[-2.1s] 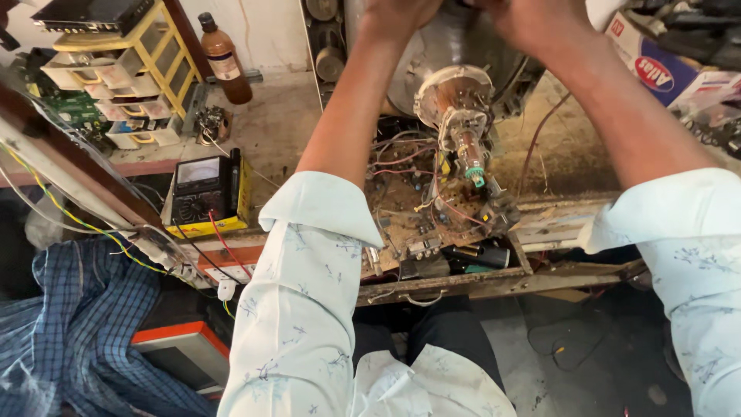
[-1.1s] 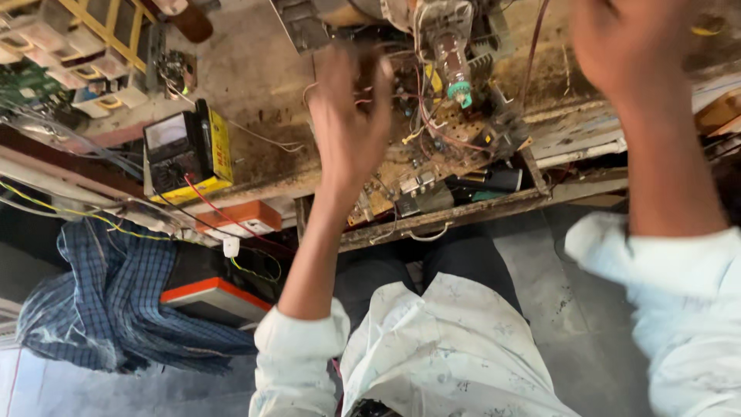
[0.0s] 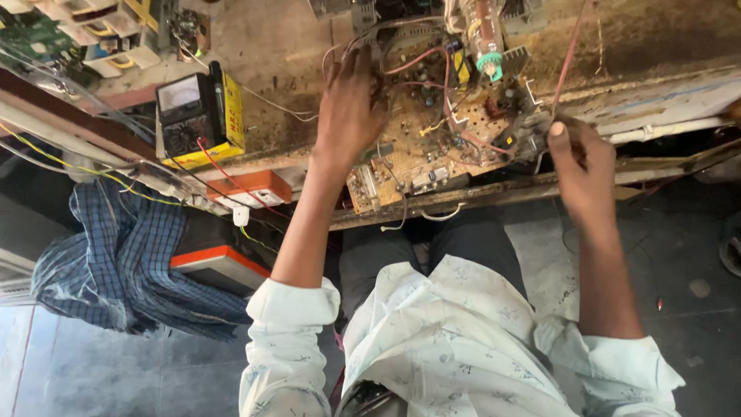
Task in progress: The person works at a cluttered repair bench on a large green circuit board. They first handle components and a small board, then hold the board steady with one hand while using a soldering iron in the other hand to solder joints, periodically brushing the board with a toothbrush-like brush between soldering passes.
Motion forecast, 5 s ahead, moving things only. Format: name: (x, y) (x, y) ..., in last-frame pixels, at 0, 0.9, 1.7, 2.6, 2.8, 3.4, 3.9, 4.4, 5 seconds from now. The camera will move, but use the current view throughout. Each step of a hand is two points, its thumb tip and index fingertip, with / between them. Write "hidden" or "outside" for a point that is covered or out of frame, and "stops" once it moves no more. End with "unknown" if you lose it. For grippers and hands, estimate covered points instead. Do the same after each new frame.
small circuit board with tube socket: hidden hidden (472, 238) (489, 223) (525, 178) (543, 107) (496, 104) (439, 74) (452, 64)
left hand: (379, 87)/(371, 57) (374, 162)/(351, 176) (490, 166)/(493, 158) (449, 211)/(468, 189) (403, 263)/(428, 187) (501, 153)/(480, 90) (484, 150)/(463, 118) (445, 133)/(441, 124) outside
right hand: (562, 129)/(557, 127) (597, 167)/(583, 152) (510, 220)/(514, 219) (510, 218)/(520, 203) (544, 175)/(550, 156) (579, 94)/(600, 52) (574, 91)/(602, 33) (519, 93)/(560, 23) (515, 74)/(580, 12)

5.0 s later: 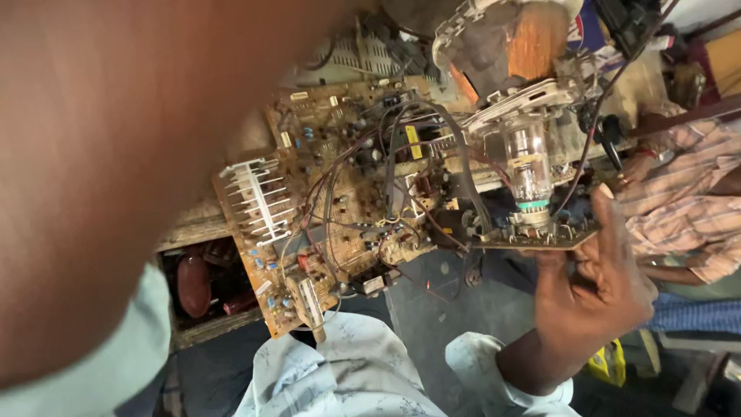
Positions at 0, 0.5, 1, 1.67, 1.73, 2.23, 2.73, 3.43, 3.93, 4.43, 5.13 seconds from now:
large green and brown circuit board: (336, 197) (336, 197) (336, 197) (336, 197) (336, 197) (336, 197) (368, 220) (423, 271) (496, 378) (408, 280) (403, 263)
small circuit board with tube socket: (535, 237) (530, 216) (538, 221) (553, 232) (561, 243) (574, 264) stops
left hand: (562, 83)/(563, 52) (580, 160)/(585, 145) (587, 198)/(599, 189) (559, 194)/(578, 169) (535, 185)/(552, 157) (329, 157)/(329, 111) (208, 181)/(190, 115) (317, 351)/(367, 271) outside/(386, 390) (251, 333)/(244, 330) (280, 329)/(261, 285)
right hand: (545, 230)/(612, 196) (550, 209)/(600, 184) (564, 217)/(608, 194) (565, 227)/(603, 219) (566, 231)/(600, 224) (549, 251)/(550, 251) (473, 226)/(474, 221) (505, 244)/(510, 236) (544, 316)/(550, 315) (519, 256)/(511, 248) (510, 224)/(492, 210)

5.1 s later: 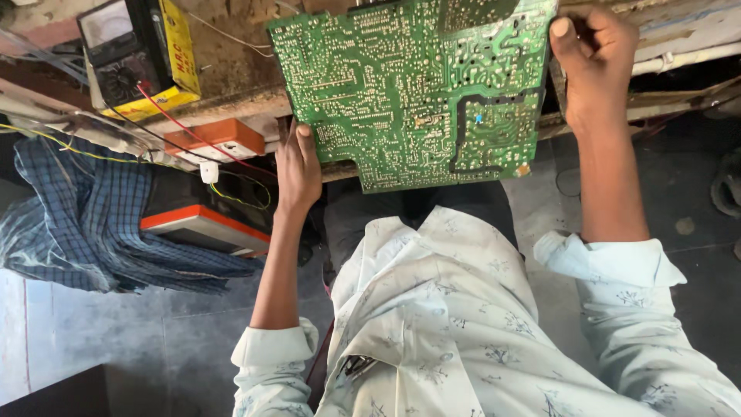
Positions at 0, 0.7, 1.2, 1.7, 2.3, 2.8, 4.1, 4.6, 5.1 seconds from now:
large green and brown circuit board: (415, 93) (415, 109) (416, 101) (401, 107) stops
thin black wire: hidden hidden hidden hidden outside (638, 29) (515, 46) outside outside
left hand: (302, 127)/(313, 116) (305, 137)/(312, 152) (283, 135)/(281, 111) (272, 141)/(265, 119) (304, 156)/(298, 137) (367, 172)/(366, 155) (507, 70)/(504, 58) (513, 82)/(514, 75) (484, 55)/(490, 34)
right hand: (563, 35)/(553, 29) (548, 112)/(552, 120) outside unknown

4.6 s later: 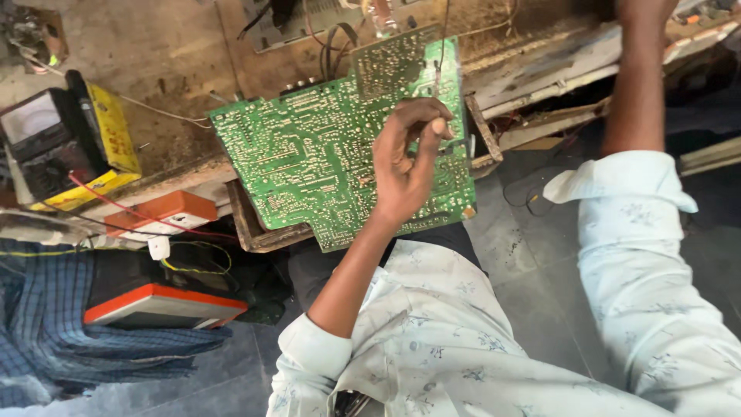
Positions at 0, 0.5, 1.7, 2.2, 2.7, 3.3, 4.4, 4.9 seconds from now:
thin black wire: (443, 46) outside outside outside outside hidden (437, 5) (433, 13)
small round yellow flux tin: hidden hidden (459, 107) (458, 111) (464, 108) hidden (523, 10) (523, 10)
left hand: (438, 124)/(438, 119) (409, 106)/(411, 88) (436, 106)/(435, 90) (440, 105)/(439, 89) (443, 108)/(440, 92) (428, 111)/(427, 101) (426, 108)/(422, 99) (418, 109)/(414, 103)

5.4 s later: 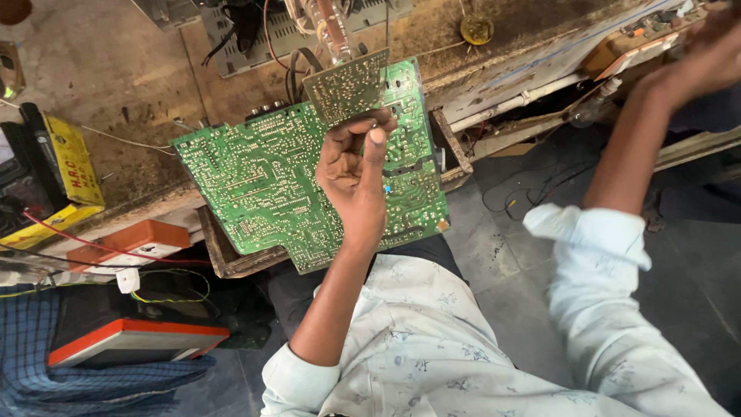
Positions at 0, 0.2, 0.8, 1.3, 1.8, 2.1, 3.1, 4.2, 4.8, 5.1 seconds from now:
thin black wire: (387, 37) (388, 41) (391, 64) (395, 62) (399, 63) (405, 68) (394, 54) outside outside outside
black-handled soldering iron: hidden (599, 81) (537, 97) (541, 96) (561, 93) (584, 87) (545, 38) (582, 46) (616, 73) (581, 93)
left hand: (376, 132)/(373, 125) (377, 133)/(374, 127) (379, 137)/(374, 127) (389, 139)/(384, 134) (392, 140)/(388, 130) (392, 138)/(390, 129) (380, 122)/(378, 113) (375, 115)/(379, 107) (369, 110)/(382, 96) (371, 106)/(384, 94)
right hand: outside/(729, 16) (636, 76)/(619, 79) (561, 92)/(548, 93) (569, 93)/(555, 94) (592, 97)/(581, 96) (610, 94)/(606, 89) (567, 38)/(564, 36) (612, 49)/(607, 45) (673, 95)/(670, 75) (632, 113)/(648, 90)

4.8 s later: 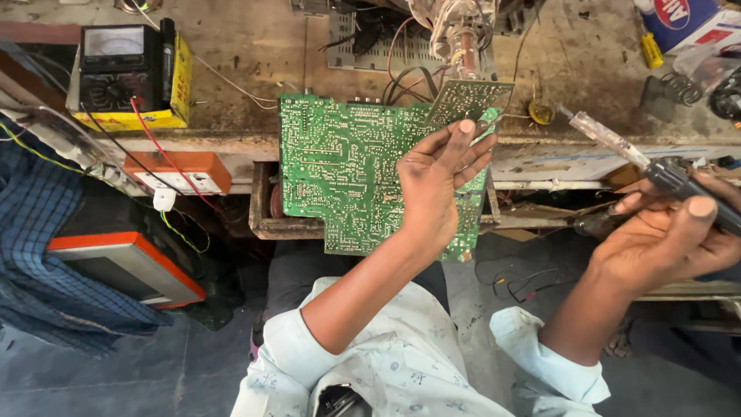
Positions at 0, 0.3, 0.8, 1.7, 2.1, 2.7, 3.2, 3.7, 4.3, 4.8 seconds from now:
large green and brown circuit board: (380, 174) (380, 174) (380, 174) (380, 174) (380, 174) (380, 174) (380, 174) (380, 174) (390, 193) (423, 193)
thin black wire: (523, 46) (527, 38) (530, 35) (532, 35) (533, 32) (530, 36) (523, 71) hidden hidden hidden
black-handled soldering iron: (662, 176) (636, 178) (585, 169) (570, 168) (566, 171) (595, 173) (582, 191) (553, 216) (493, 238) (579, 267)
left hand: (464, 129)/(473, 126) (467, 127)/(474, 125) (468, 126)/(473, 125) (470, 125)/(475, 124) (470, 123)/(476, 123) (470, 125)/(474, 124) (466, 129)/(470, 131) (382, 225)/(376, 222) (381, 288)/(375, 265) (382, 256)/(379, 238)
right hand: (705, 204)/(703, 192) (676, 203)/(688, 194) (601, 189)/(623, 171) (579, 189)/(609, 164) (569, 190)/(600, 167) (612, 193)/(641, 176) (614, 209)/(600, 205) (555, 244)/(563, 224) (436, 254)/(489, 247) (483, 223)/(555, 230)

